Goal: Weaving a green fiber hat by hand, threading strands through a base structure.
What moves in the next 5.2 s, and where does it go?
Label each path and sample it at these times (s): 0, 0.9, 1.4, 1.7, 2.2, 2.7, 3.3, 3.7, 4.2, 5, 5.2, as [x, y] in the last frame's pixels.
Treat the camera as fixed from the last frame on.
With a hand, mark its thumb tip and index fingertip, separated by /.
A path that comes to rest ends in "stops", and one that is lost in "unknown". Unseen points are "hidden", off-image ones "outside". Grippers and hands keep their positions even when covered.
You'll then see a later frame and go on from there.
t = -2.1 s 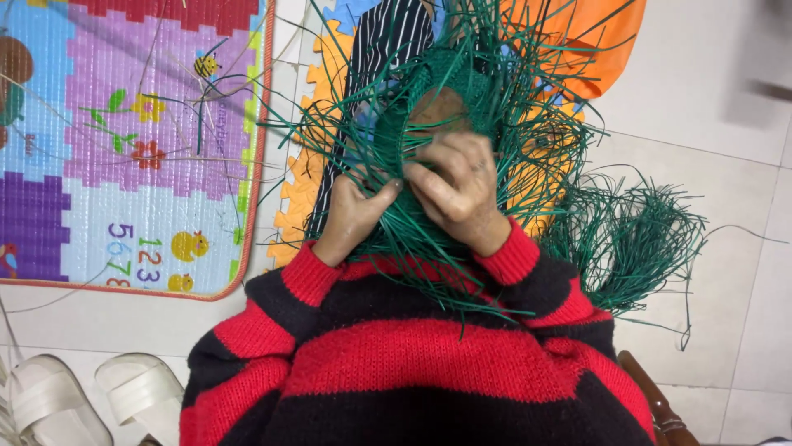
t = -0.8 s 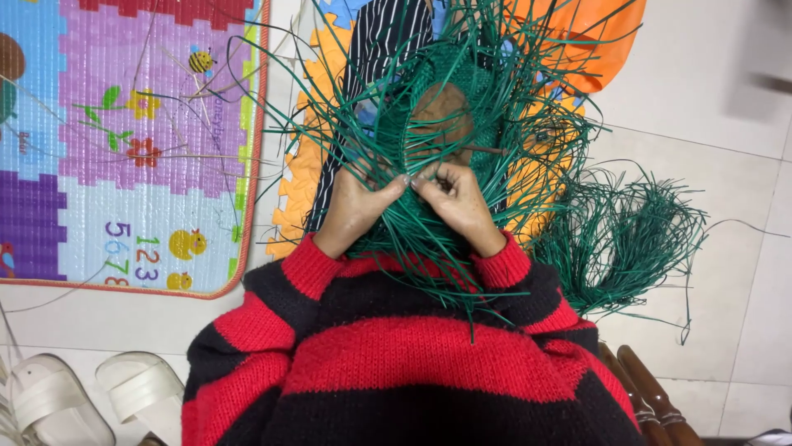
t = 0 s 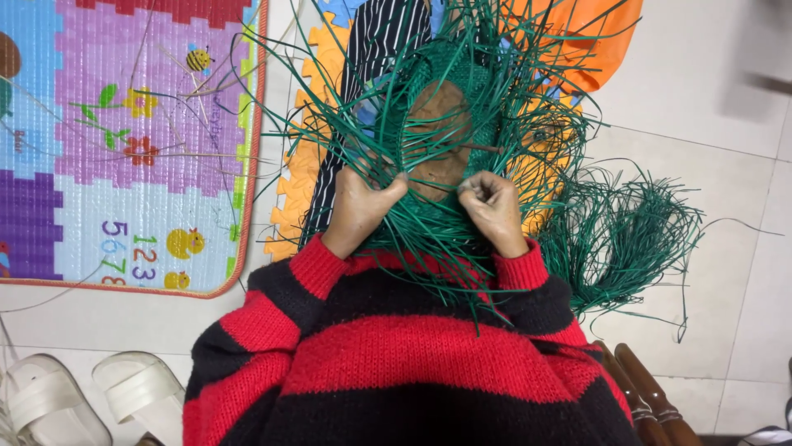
left hand: [402, 176]/[391, 178] [399, 169]/[386, 172] [381, 188]/[382, 179] [361, 195]/[365, 190] [373, 188]/[370, 194] [379, 193]/[377, 191] [381, 192]/[375, 195] stops
right hand: [463, 191]/[460, 190] [384, 281]/[369, 279] [343, 273]/[338, 259] [402, 205]/[417, 180] [397, 194]/[405, 217] [390, 212]/[396, 206] [401, 198]/[406, 181] [377, 189]/[387, 185] [387, 205]/[387, 203] [384, 186]/[395, 181] [383, 189]/[398, 184]

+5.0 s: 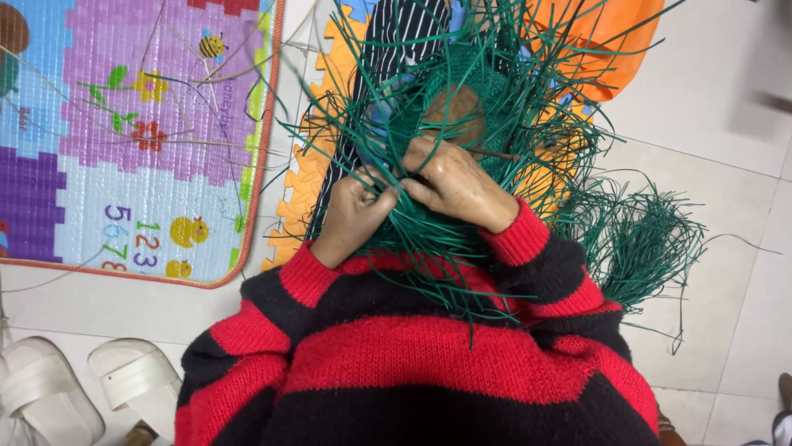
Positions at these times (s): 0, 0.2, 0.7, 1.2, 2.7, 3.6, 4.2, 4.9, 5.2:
left hand: [393, 188]/[393, 192] [393, 191]/[391, 197] [403, 185]/[391, 196] [405, 185]/[402, 187] [398, 182]/[392, 191] [408, 177]/[399, 181] [414, 172]/[403, 174] [261, 51]/[240, 46] [317, 162]/[304, 173]
right hand: [401, 185]/[413, 180] [400, 188]/[416, 184] [407, 183]/[410, 182] [402, 180]/[412, 177] [405, 178]/[407, 175] [409, 170]/[419, 166] [426, 237]/[432, 247] [519, 252]/[502, 265] [618, 231]/[616, 227]

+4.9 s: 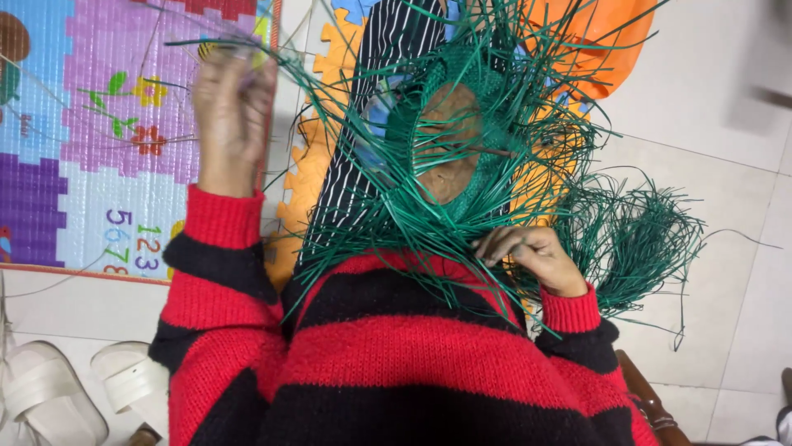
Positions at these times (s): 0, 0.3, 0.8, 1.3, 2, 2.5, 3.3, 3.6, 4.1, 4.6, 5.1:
left hand: [254, 57]/[233, 52] [311, 164]/[298, 175] [381, 196]/[372, 199] [381, 195]/[374, 194] [385, 196]/[383, 190] [392, 185]/[389, 190] [369, 179]/[366, 199] [375, 197]/[378, 198] [377, 198]/[380, 198] [374, 196]/[374, 204] [372, 199]/[378, 199]
right hand: [512, 250]/[496, 263] [611, 228]/[609, 224] [502, 206]/[510, 193] [400, 200]/[406, 184] [407, 191]/[413, 183] [411, 197]/[411, 197] [410, 201]/[412, 190] [405, 202]/[422, 183] [393, 200]/[393, 183] [413, 166]/[415, 108] [375, 192]/[382, 187]

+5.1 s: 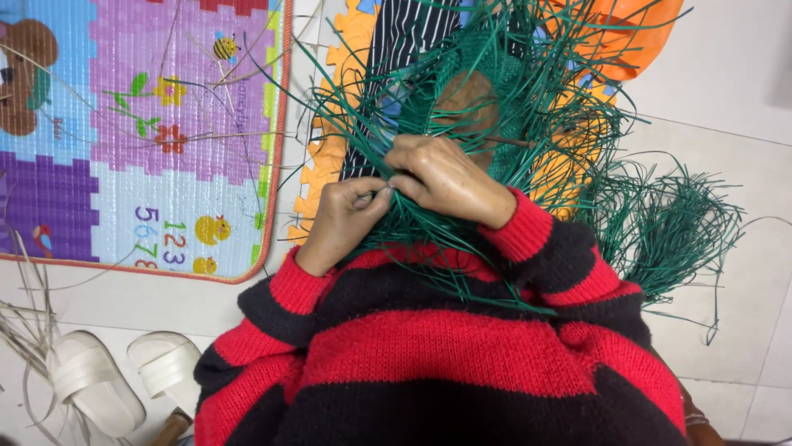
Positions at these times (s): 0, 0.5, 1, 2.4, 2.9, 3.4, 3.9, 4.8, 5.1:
left hand: [388, 192]/[394, 192] [395, 190]/[394, 186] [391, 185]/[392, 184] [397, 171]/[396, 186] [400, 182]/[385, 195] [409, 168]/[398, 186] [428, 159]/[419, 163] [424, 163]/[420, 157] [420, 168]/[419, 160]
right hand: [391, 185]/[398, 180] [396, 180]/[392, 180] [399, 177]/[407, 173] [412, 199]/[413, 199] [393, 158]/[403, 160] [440, 257]/[430, 263] [444, 159]/[450, 164] [436, 173]/[437, 168] [426, 171]/[420, 162]

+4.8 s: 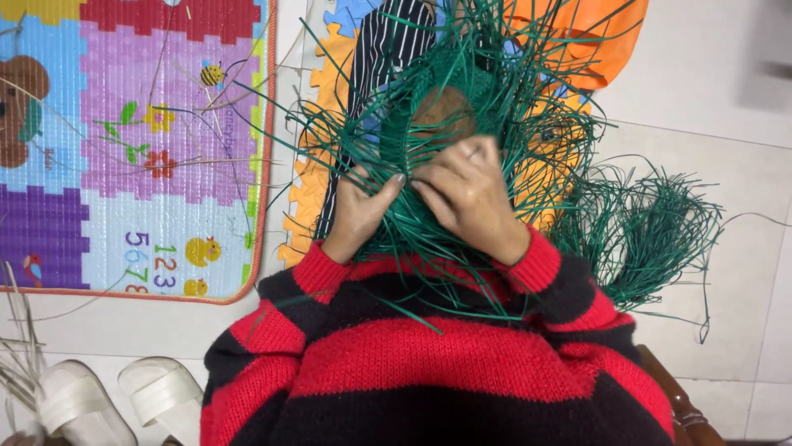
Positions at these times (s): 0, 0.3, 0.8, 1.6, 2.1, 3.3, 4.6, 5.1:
left hand: [404, 172]/[401, 167] [402, 177]/[401, 170] [408, 169]/[402, 169] [408, 173]/[400, 171] [401, 155]/[398, 156] [357, 200]/[352, 201] [188, 230]/[190, 226] [362, 196]/[363, 190]
right hand: [414, 180]/[414, 175] [406, 180]/[400, 172] [422, 176]/[430, 176] [542, 206]/[535, 208] [324, 267]/[318, 269] [403, 191]/[397, 173] [402, 192]/[388, 169] [402, 195]/[386, 172]

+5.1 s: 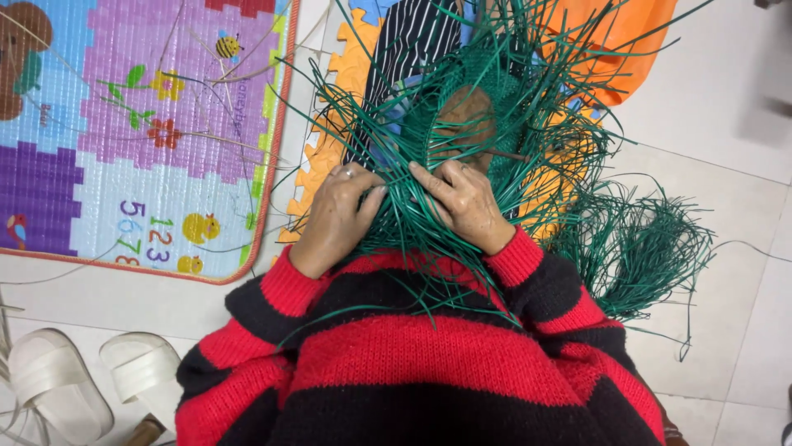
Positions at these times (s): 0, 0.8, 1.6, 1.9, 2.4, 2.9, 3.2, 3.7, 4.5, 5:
left hand: [384, 190]/[385, 185] [389, 192]/[394, 192] [390, 192]/[393, 193] [391, 194]/[393, 193] [387, 186]/[388, 179] [396, 193]/[400, 192] [395, 190]/[398, 186] [399, 192]/[401, 190] [393, 187]/[396, 186] [399, 181]/[396, 187]
right hand: [423, 193]/[410, 168] [406, 197]/[400, 181] [426, 196]/[423, 143] [400, 186]/[403, 179] [401, 181]/[397, 181] [401, 178]/[403, 180] [401, 187]/[409, 184] [402, 172]/[403, 174] [413, 197]/[407, 201] [403, 163]/[418, 156]

